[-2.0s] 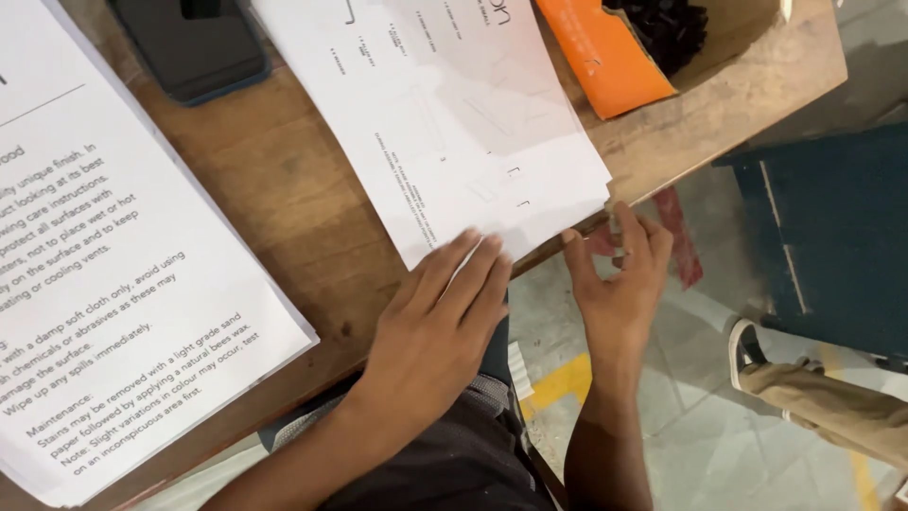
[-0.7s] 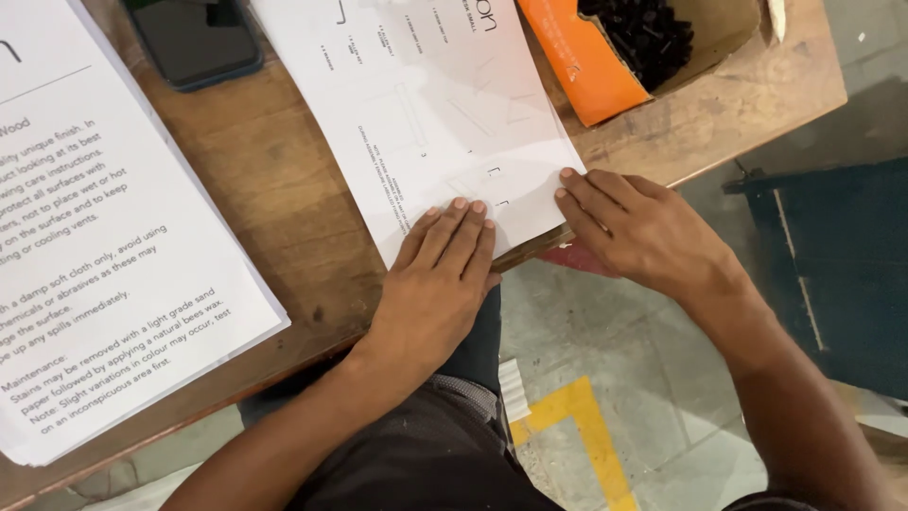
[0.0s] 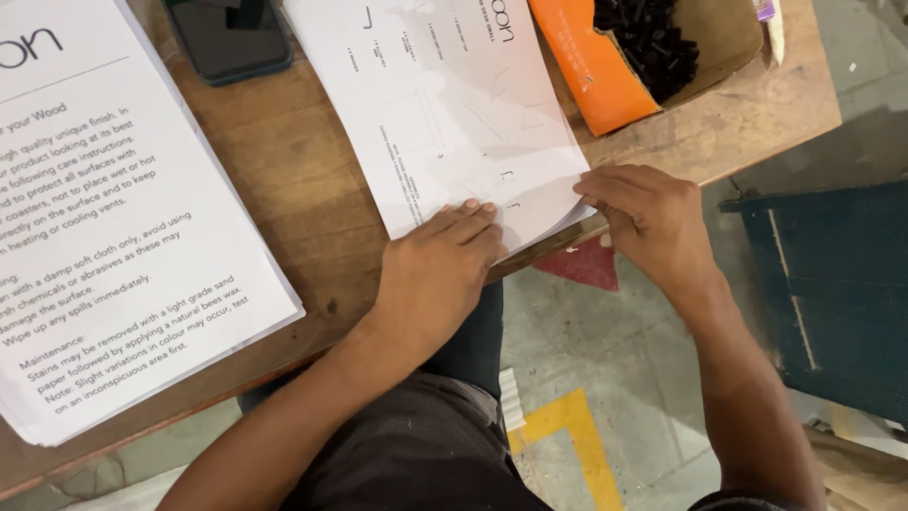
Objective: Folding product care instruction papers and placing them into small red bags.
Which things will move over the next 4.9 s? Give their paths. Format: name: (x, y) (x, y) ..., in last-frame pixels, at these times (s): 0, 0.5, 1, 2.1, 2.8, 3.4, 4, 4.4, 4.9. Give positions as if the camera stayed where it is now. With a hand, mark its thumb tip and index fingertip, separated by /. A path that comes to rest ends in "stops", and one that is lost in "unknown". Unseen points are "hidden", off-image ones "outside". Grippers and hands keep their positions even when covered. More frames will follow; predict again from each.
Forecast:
white assembly diagram sheet: (447, 106) (446, 109) (410, 138) (431, 150) outside outside (127, 157) (305, 160) (299, 98)
white wood care sheet: (106, 206) (106, 206) (106, 206) (111, 245) (71, 386) outside outside outside (131, 1)
left hand: (503, 254)/(494, 228) (489, 242)/(486, 231) (446, 322)/(434, 285) (207, 371)/(189, 377) (190, 430)/(188, 421) (77, 397)/(30, 381) (142, 358)/outside outside (29, 214)/outside
right hand: (602, 201)/(584, 180) (573, 221)/(585, 162) (499, 250)/(491, 220) (519, 225)/(511, 218) (181, 386)/(139, 369) (221, 303)/(226, 215) (365, 171)/(390, 133) (462, 82)/(475, 56) (452, 82)/(463, 56)

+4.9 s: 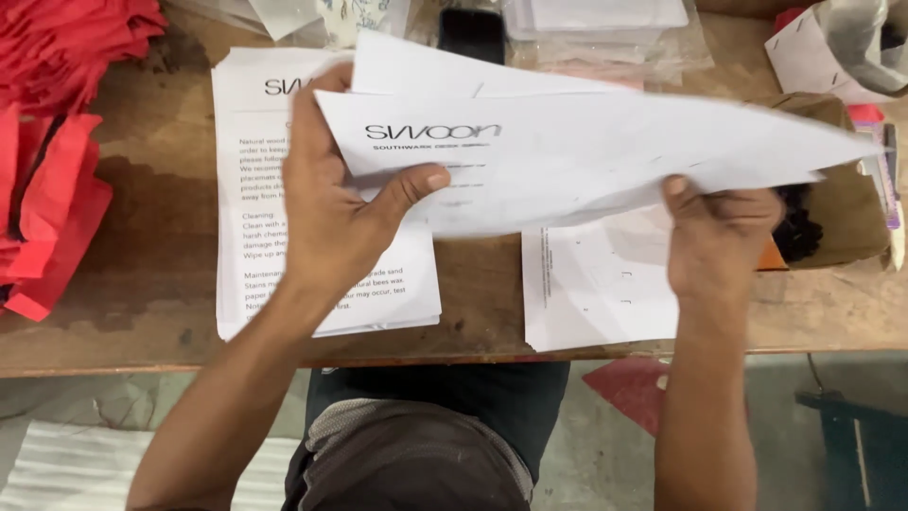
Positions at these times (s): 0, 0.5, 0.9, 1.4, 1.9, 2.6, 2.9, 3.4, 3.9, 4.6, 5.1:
white assembly diagram sheet: (575, 156) (593, 188) (629, 143) (626, 147) (640, 157) (601, 237) (595, 235) (533, 239) (531, 241) (543, 257) (538, 268)
white wood care sheet: (454, 68) (469, 177) hidden hidden hidden hidden hidden hidden hidden hidden hidden
left hand: (446, 167)/(370, 88) (436, 160)/(396, 154) (473, 152)/(443, 133) (491, 163)/(459, 134) (469, 146)/(460, 139) (485, 201)/(499, 214) (489, 205)/(501, 222) (481, 197)/(502, 220) (481, 199)/(505, 222) (504, 208)/(489, 134) (495, 242)/(511, 182)
right hand: (673, 180)/(689, 166) (677, 187)/(698, 168) (684, 186)/(705, 170) (684, 199)/(708, 174) (676, 198)/(697, 172) (667, 310)/(725, 246) (651, 276)/(666, 244) (567, 319)/(519, 276) (562, 321)/(515, 284) (543, 242)/(571, 191) (565, 247)/(591, 212)

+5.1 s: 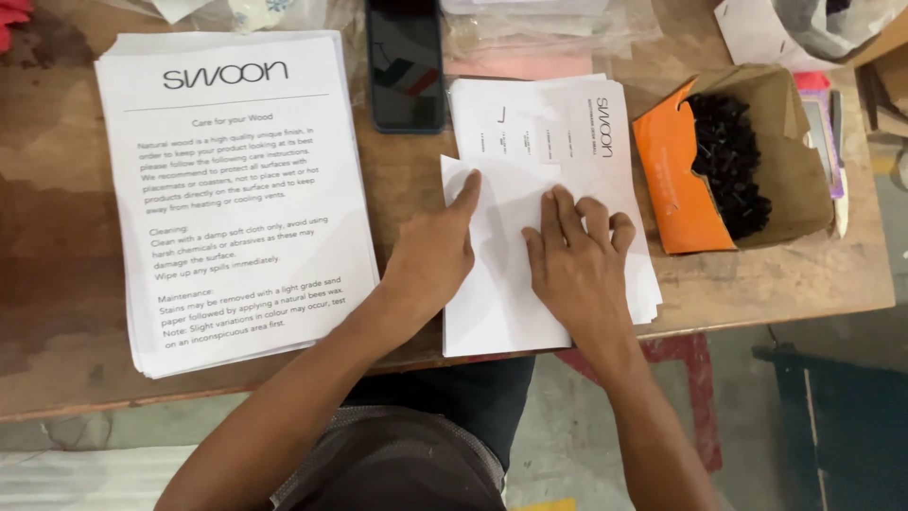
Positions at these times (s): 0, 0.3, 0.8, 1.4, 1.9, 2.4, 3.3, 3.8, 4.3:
white assembly diagram sheet: (504, 258) (501, 257) (581, 227) (513, 187) (523, 191) (521, 194) (523, 183) stops
left hand: (459, 234)/(471, 171) (458, 229)/(469, 170) (511, 196)/(545, 112) (518, 322)/(508, 263) (508, 301)/(504, 269) (506, 297)/(503, 267) (541, 301)/(537, 245) (540, 297)/(533, 247) (532, 294)/(528, 242)
right hand: (530, 235)/(554, 199) (536, 353)/(554, 313) (614, 269)/(609, 284) (586, 238)/(574, 200) (582, 257)/(542, 220) (571, 256)/(534, 223) (610, 259)/(599, 235) (605, 259)/(603, 238) (609, 255)/(580, 206)

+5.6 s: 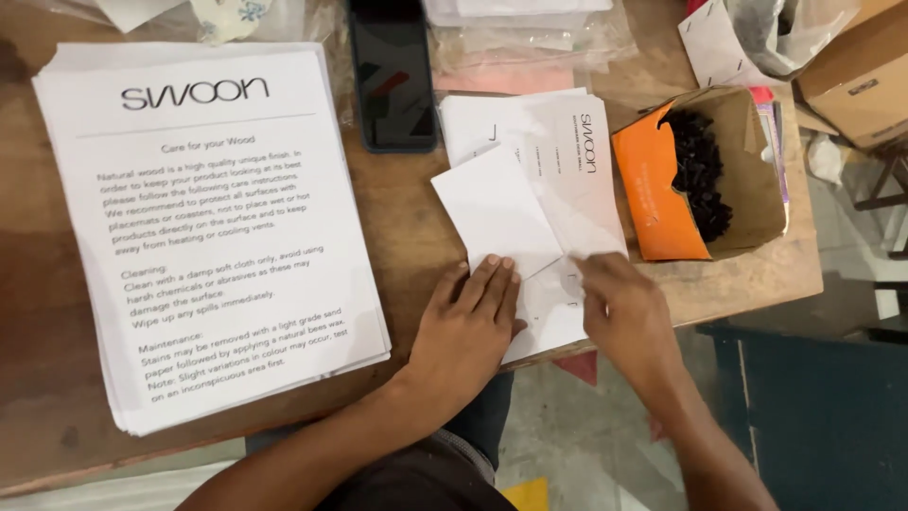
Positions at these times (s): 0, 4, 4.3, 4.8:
white assembly diagram sheet: (497, 213) hidden (553, 259) (568, 279)
red HARDWARE zip pouch: hidden (427, 311) (494, 224) (509, 229)
left hand: (517, 321)/(508, 274) (359, 397)/(369, 364) (435, 403)/(443, 367) (484, 369)/(494, 338)
right hand: (583, 300)/(575, 245) (505, 313)/(504, 308) (508, 318)/(505, 313) (524, 332)/(520, 321)

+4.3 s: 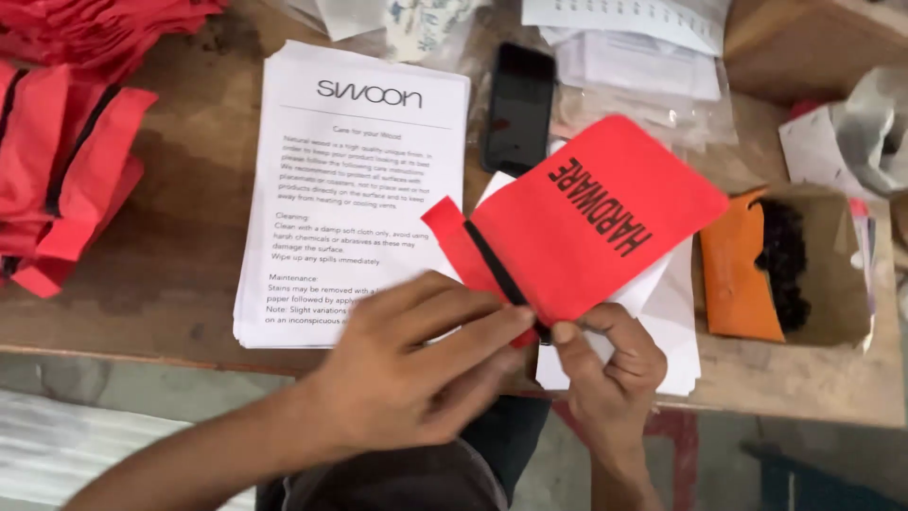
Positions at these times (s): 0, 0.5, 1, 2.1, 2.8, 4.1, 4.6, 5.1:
white assembly diagram sheet: (631, 277) (644, 296) (680, 306) (738, 391) (654, 373) (620, 389) (634, 383) (632, 383)
red HARDWARE zip pouch: (589, 220) (600, 231) (581, 235) (552, 268) (564, 266) (583, 250) (617, 247) (615, 264)
left hand: (501, 354)/(524, 314) (547, 348)/(564, 321) (505, 320)/(514, 294) (583, 304)/(586, 288) (609, 324)/(608, 309) (612, 333)/(625, 320) (582, 343)/(625, 319) (612, 360)/(646, 336)
right hand: (573, 323)/(570, 318) (588, 335)/(586, 325) (609, 344)/(606, 337) (709, 434)/(766, 415) (633, 409)/(665, 380) (601, 397)/(626, 370) (609, 391)/(628, 365) (607, 381)/(626, 368)

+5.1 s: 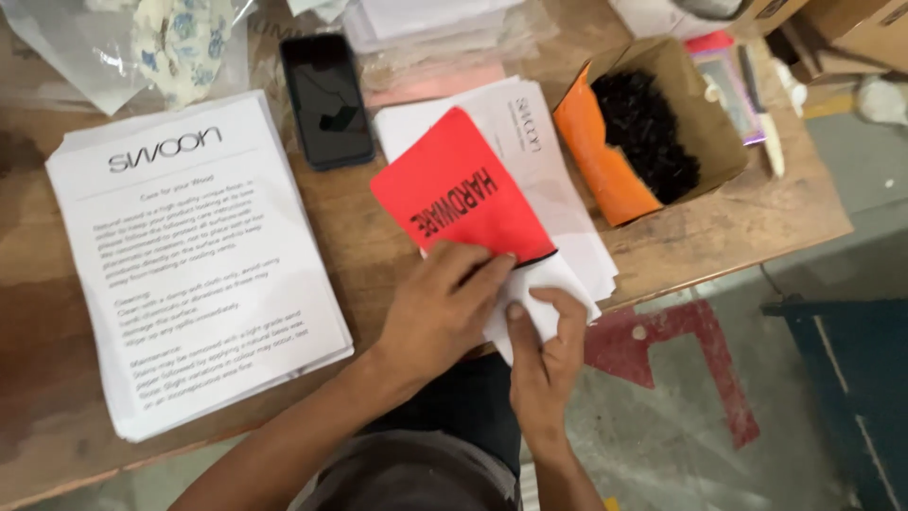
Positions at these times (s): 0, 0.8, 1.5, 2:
red HARDWARE zip pouch: (461, 199) (465, 184) (462, 215) (473, 233)
left hand: (499, 290)/(513, 255) (507, 275)/(513, 250) (522, 293)/(528, 269) (505, 334)/(506, 292)
right hand: (519, 308)/(532, 289) (536, 337)/(550, 286) (530, 292)/(537, 285) (523, 284)/(535, 263)

